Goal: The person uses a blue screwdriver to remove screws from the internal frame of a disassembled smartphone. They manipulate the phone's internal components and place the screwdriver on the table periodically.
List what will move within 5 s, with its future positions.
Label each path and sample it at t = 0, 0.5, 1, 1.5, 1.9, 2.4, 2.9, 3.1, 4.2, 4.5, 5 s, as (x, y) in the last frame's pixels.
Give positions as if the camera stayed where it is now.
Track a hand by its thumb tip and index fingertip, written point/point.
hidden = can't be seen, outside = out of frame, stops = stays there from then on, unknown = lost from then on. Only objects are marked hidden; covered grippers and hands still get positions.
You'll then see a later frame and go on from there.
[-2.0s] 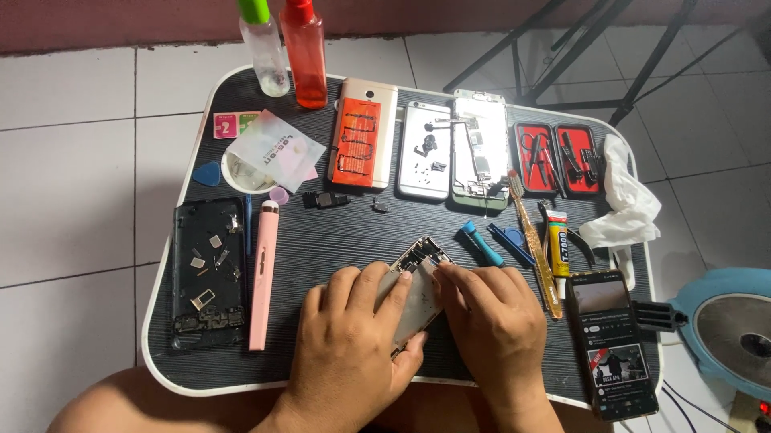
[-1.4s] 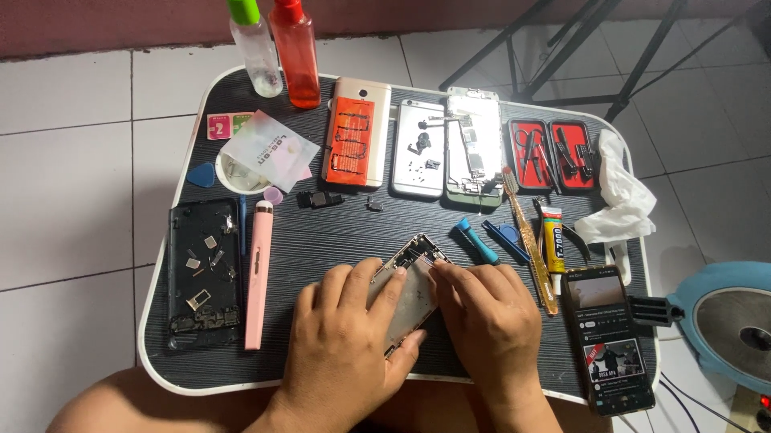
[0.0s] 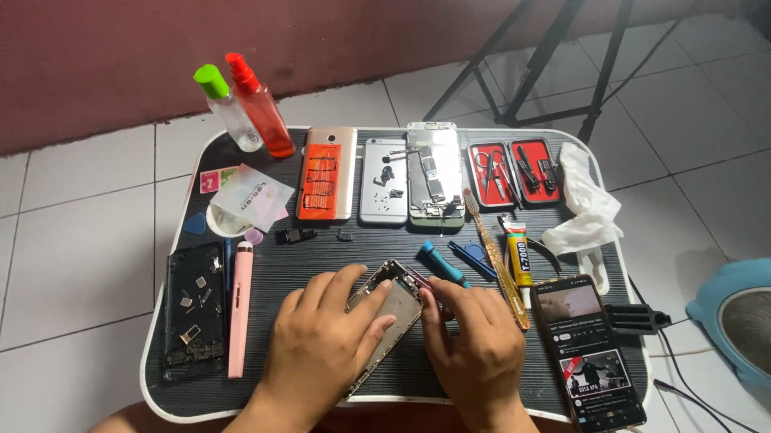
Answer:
opened smartphone housing frame: (377, 325) (384, 325) (382, 325) (374, 327) (374, 327) (374, 327) (374, 327) (374, 327) (356, 335) (376, 329) (385, 323)
blue screwdriver: (445, 266) (445, 266) (445, 266) (445, 266) (445, 266) (445, 266) (445, 266) (445, 266) (470, 234) (521, 254) (479, 256)
thin dark purple repair tool: (426, 285) (434, 286) (432, 286) (432, 288) (432, 288) (437, 288) (441, 288) (469, 279) stops
left hand: (389, 317)/(387, 284) (394, 323)/(391, 285) (389, 317)/(388, 284) (382, 314)/(377, 294) (394, 326)/(384, 288) (369, 204)/(370, 198) (369, 209)/(381, 194) (347, 245)/(354, 221) (381, 315)/(367, 258) (383, 318)/(388, 250) (352, 268)/(395, 263)
right hand: (426, 294)/(430, 283) (431, 295)/(435, 284) (432, 296)/(434, 285) (432, 297)/(436, 286) (432, 298)/(434, 287) (434, 298)/(441, 285) (436, 298)/(442, 283) (459, 298)/(458, 282) (454, 265)/(464, 263) (491, 268)/(534, 234) (445, 270)/(509, 251)

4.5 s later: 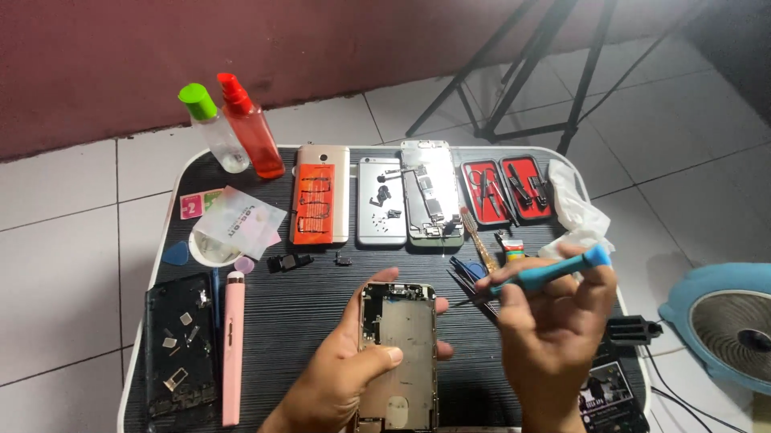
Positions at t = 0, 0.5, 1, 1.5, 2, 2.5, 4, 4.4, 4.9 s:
opened smartphone housing frame: (398, 364) (405, 357) (400, 358) (407, 362) (411, 366) (410, 364) (398, 357) (399, 342) (417, 350)
blue screwdriver: (540, 275) (498, 278) (489, 280) (482, 275) (486, 286) (487, 284) (524, 276) stops
left hand: (400, 349)/(398, 275) (362, 296)/(404, 287) (359, 295)/(400, 289) (373, 298)/(418, 281) (378, 300)/(423, 283) (373, 297)/(425, 282) (395, 295)/(388, 274) (426, 337)/(393, 286) (437, 302)/(434, 297)
right hand: (511, 291)/(555, 256) (463, 295)/(535, 276) (455, 296)/(527, 280) (472, 296)/(528, 271) (485, 296)/(527, 287) (499, 298)/(536, 275) (512, 282)/(581, 267) (516, 281)/(586, 271) (512, 281)/(585, 272)

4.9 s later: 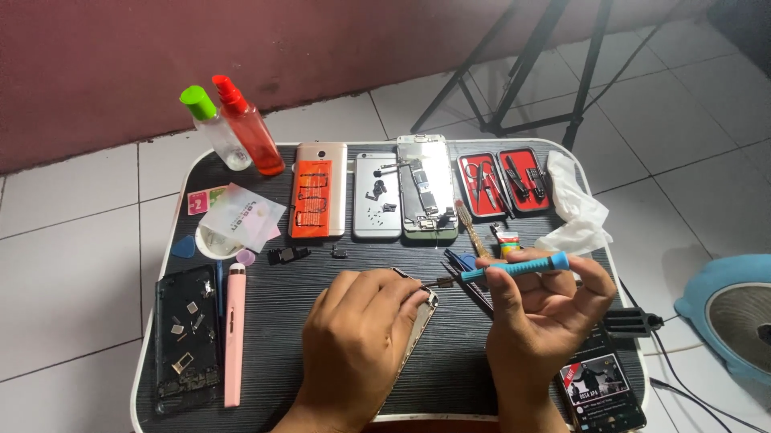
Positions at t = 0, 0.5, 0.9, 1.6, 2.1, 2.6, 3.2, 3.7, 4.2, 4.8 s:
opened smartphone housing frame: (395, 337) (401, 350) (401, 350) (401, 350) (401, 350) (401, 350) (388, 352) (385, 339) (397, 345) (398, 348)
blue screwdriver: (506, 269) (513, 274) (522, 274) (523, 276) (534, 276) (535, 278) (498, 277) (510, 283) (486, 284) (477, 285)
left hand: (419, 292)/(416, 288) (374, 217)/(378, 219) (450, 277)/(443, 239) (472, 301)/(475, 274) (475, 303)/(475, 273) (459, 322)/(436, 253) (415, 328)/(386, 262) (397, 322)/(398, 270) (352, 280)/(413, 265) (352, 283)/(416, 269)
right hand: (495, 273)/(565, 263) (500, 278)/(577, 273) (509, 278)/(581, 273) (513, 281)/(581, 270) (525, 280)/(592, 272) (528, 279)/(597, 275) (479, 282)/(551, 274) (501, 285)/(572, 288) (475, 287)/(541, 288) (467, 291)/(531, 288)

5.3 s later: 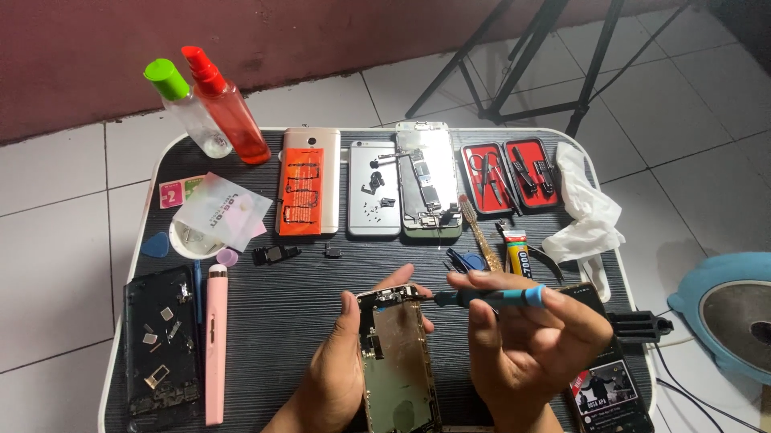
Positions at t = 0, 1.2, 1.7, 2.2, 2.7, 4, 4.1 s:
opened smartphone housing frame: (396, 364) (398, 365) (399, 365) (401, 365) (412, 366) (438, 319) (461, 306)
blue screwdriver: (484, 298) (481, 292) (481, 295) (484, 287) (508, 278) hidden hidden
left hand: (346, 291)/(414, 271) (353, 290)/(421, 274) (352, 291)/(417, 273) (354, 289)/(411, 267) (384, 281)/(408, 287) (378, 216)/(396, 216) (368, 205)/(375, 194)
right hand: (479, 308)/(542, 303) (499, 307)/(533, 287) (480, 304)/(537, 296) (490, 301)/(539, 277) (508, 287)/(570, 274) (459, 301)/(440, 334) (483, 286)/(452, 320)

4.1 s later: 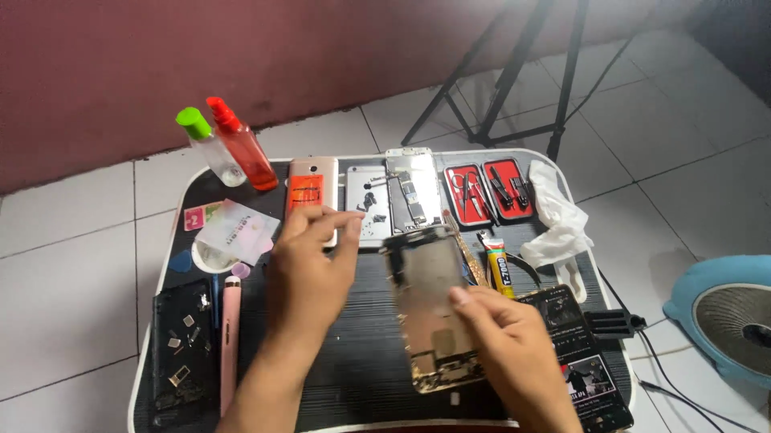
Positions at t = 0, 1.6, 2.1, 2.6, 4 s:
opened smartphone housing frame: (435, 309) outside outside (468, 393) (372, 335)
left hand: (353, 225)/(360, 216) outside unknown
right hand: (455, 292)/(431, 324) (422, 426)/outside (467, 409)/outside (496, 369)/(501, 431) (489, 291)/(556, 269)

